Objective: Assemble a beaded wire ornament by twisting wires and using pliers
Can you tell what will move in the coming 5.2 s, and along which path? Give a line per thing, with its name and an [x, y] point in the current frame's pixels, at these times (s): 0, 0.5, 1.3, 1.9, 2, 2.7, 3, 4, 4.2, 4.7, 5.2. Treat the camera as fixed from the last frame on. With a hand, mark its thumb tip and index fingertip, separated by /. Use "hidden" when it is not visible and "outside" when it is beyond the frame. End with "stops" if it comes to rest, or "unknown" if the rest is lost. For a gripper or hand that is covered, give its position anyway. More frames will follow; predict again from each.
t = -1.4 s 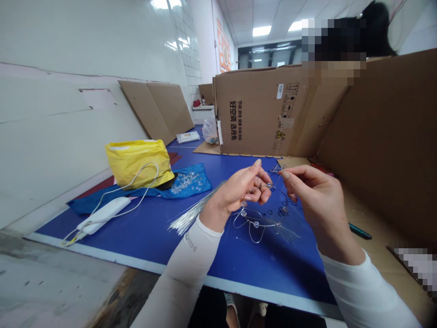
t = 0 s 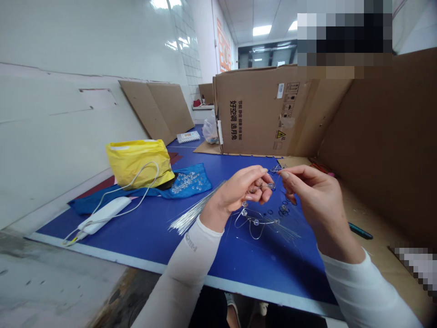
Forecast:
left hand: [268, 168]/[269, 182] [270, 168]/[269, 182] [273, 167]/[269, 182] [275, 169]/[268, 182] [276, 174]/[267, 181] [278, 178]/[267, 183] [277, 181]/[279, 181] [274, 172]/[267, 176] stops
right hand: [279, 172]/[280, 177] [279, 172]/[280, 177] [290, 168]/[290, 168] [295, 166]/[293, 168] [295, 165]/[295, 167] [292, 181]/[291, 185] [295, 183]/[293, 187] [280, 170]/[283, 176] [282, 170]/[283, 172] [281, 172]/[284, 177] [285, 175]/[281, 173]

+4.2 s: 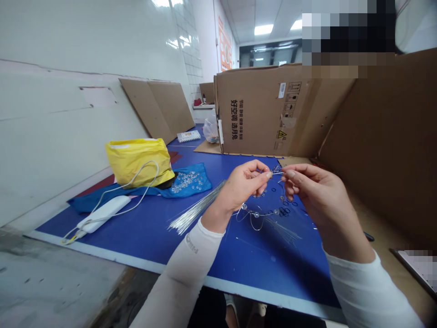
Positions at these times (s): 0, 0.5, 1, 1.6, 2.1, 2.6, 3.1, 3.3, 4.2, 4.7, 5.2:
left hand: [275, 172]/[269, 175] [275, 173]/[271, 175] [275, 174]/[270, 177] [275, 174]/[270, 180] [275, 179]/[272, 178] [276, 181]/[275, 181] [274, 178]/[273, 180] [274, 178]/[272, 181] [278, 178]/[272, 182] [283, 179]/[281, 186] [280, 175]/[278, 183]
right hand: [284, 171]/[284, 173] [282, 172]/[285, 178] [286, 176]/[282, 173] [284, 176]/[286, 182] [289, 182]/[287, 179] [283, 180]/[285, 180] [287, 173]/[285, 170] [287, 175]/[285, 172] [285, 177]/[281, 179] [290, 176]/[288, 178] [287, 170]/[282, 175]

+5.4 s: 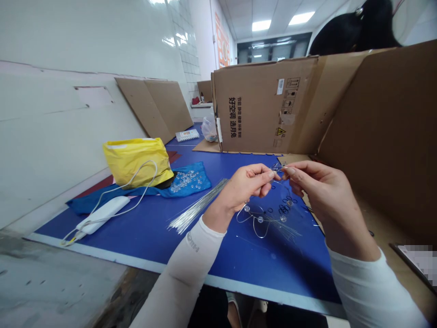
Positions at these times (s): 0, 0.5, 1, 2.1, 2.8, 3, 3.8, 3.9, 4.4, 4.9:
left hand: [278, 171]/[279, 179] [277, 173]/[272, 179] [276, 176]/[273, 178] [277, 178]/[274, 182] [279, 180]/[277, 184] [277, 177]/[275, 183] [274, 173]/[270, 178] [275, 174]/[268, 177] stops
right hand: [284, 168]/[283, 172] [292, 170]/[295, 178] [289, 171]/[294, 181] [284, 172]/[285, 175] [289, 180]/[287, 171] [286, 178]/[286, 172] [286, 172]/[288, 175] [291, 172]/[290, 174] [290, 173]/[285, 176] [291, 174]/[282, 177]

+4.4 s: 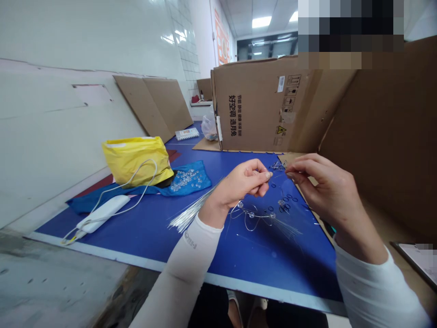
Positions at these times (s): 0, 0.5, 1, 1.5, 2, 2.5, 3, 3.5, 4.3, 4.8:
beaded wire ornament: [259, 205] [260, 205] [261, 203] [255, 202] [237, 209] [235, 212] [237, 208] [241, 202] [260, 203] [272, 208]
left hand: [277, 174]/[267, 177] [275, 174]/[267, 176] [277, 173]/[270, 178] [271, 172]/[265, 178] [254, 185]/[248, 192] [254, 188]/[246, 194] [253, 184]/[246, 191] [255, 176]/[253, 183] [270, 166]/[268, 175] [279, 172]/[277, 183]
right hand: [291, 171]/[286, 174] [292, 172]/[282, 175] [277, 175]/[276, 171] [283, 170]/[274, 172] [271, 189]/[263, 192] [270, 194]/[267, 201] [264, 193]/[264, 201] [266, 184]/[262, 186] [282, 168]/[279, 171] [286, 166]/[282, 168]

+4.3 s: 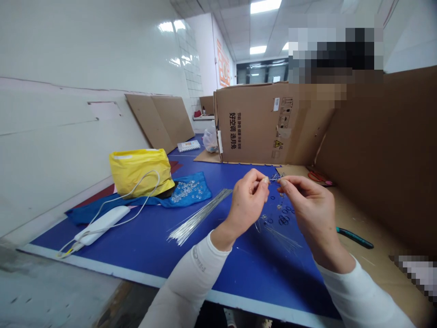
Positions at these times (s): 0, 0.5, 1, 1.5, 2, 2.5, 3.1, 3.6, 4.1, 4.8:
beaded wire ornament: [260, 214] [271, 219] [272, 221] [270, 219] [267, 217] [264, 218] [262, 222] [263, 224] stops
left hand: [269, 179]/[266, 187] [277, 184]/[275, 195] [280, 181]/[277, 188] [277, 182]/[276, 189] [272, 191]/[273, 189] [273, 191]/[270, 190] [270, 197]/[268, 192] [269, 197]/[273, 197] stops
right hand: [280, 180]/[277, 183] [283, 179]/[280, 181] [286, 180]/[286, 182] [291, 175]/[290, 178] [288, 178]/[286, 178] [287, 179]/[286, 181] [283, 185]/[277, 187] [281, 187]/[278, 190] stops

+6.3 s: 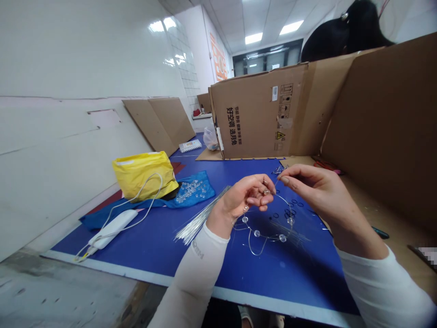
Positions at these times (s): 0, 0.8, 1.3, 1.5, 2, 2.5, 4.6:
beaded wire ornament: [267, 221] [266, 221] [265, 217] [264, 216] [264, 217] [264, 216] [262, 211]
left hand: [266, 188]/[273, 191] [265, 184]/[273, 189] [269, 186]/[271, 186] [269, 186]/[271, 185] [271, 186]/[272, 185] [271, 179]/[271, 185] [263, 168]/[265, 180]

